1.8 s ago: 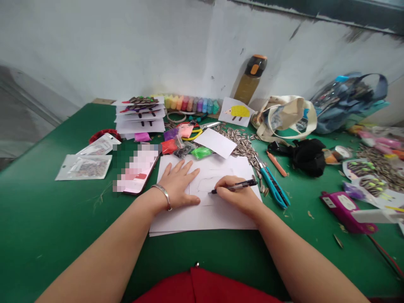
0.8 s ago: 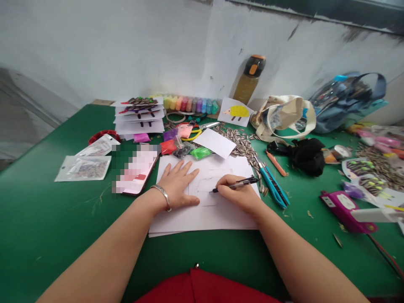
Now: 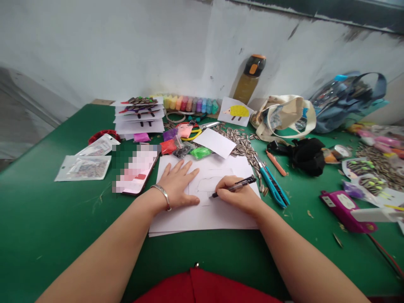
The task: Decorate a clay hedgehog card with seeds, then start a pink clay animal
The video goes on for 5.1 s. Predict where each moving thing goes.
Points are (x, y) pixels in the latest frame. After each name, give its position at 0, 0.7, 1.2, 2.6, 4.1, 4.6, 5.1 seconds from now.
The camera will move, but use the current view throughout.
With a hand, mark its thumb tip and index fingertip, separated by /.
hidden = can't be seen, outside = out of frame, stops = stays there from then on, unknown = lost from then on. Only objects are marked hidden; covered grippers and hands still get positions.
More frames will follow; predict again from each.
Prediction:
black pen: (235, 186) (250, 184) (247, 187) stops
right hand: (219, 191)/(216, 196) (234, 186)/(230, 188) (231, 188)/(228, 190) stops

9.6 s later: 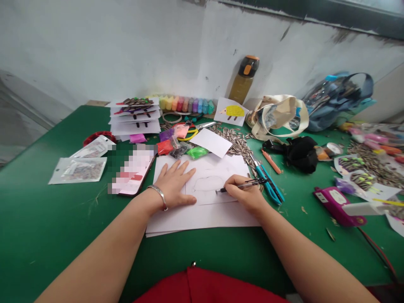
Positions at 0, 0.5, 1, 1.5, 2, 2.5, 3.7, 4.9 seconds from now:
black pen: (243, 185) (243, 185) (243, 184) (233, 191) stops
right hand: (228, 187)/(227, 191) (228, 186)/(227, 191) (228, 185)/(226, 190) (216, 190)/(213, 193) stops

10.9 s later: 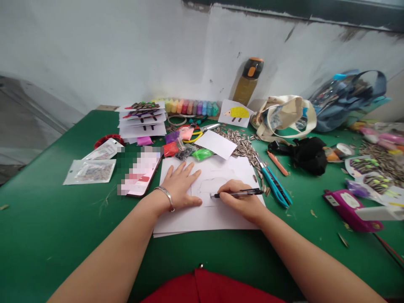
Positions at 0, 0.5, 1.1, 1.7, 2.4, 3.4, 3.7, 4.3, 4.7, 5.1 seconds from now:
black pen: (239, 194) (239, 192) (240, 192) (239, 192) (271, 177) (261, 180) (261, 178) (259, 172) stops
right hand: (222, 193)/(218, 196) (222, 193)/(218, 196) (222, 192)/(220, 197) (223, 192)/(220, 195) (257, 169)/(254, 160) (269, 172)/(255, 163) (261, 172)/(250, 163) (211, 156)/(200, 149) (209, 149)/(201, 144) (193, 142)/(188, 140)

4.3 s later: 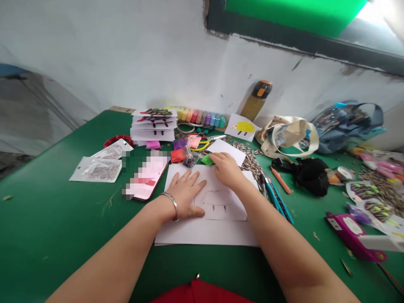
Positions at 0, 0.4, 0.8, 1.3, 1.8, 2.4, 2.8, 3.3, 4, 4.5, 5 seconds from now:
light pink clay packet: (194, 141) (194, 141) (194, 141) (191, 140) (233, 152) (235, 170) (233, 172) (226, 171) (218, 180) (218, 182) (220, 184)
right hand: (218, 166)/(207, 157) (216, 158)/(208, 153) (201, 150)/(196, 148) (194, 145)/(191, 146) (235, 157)/(229, 150) (240, 177)/(236, 169) (238, 177)/(232, 171) (234, 187)/(228, 175) (231, 181)/(229, 181) (232, 181)/(227, 184) (231, 182)/(230, 191)

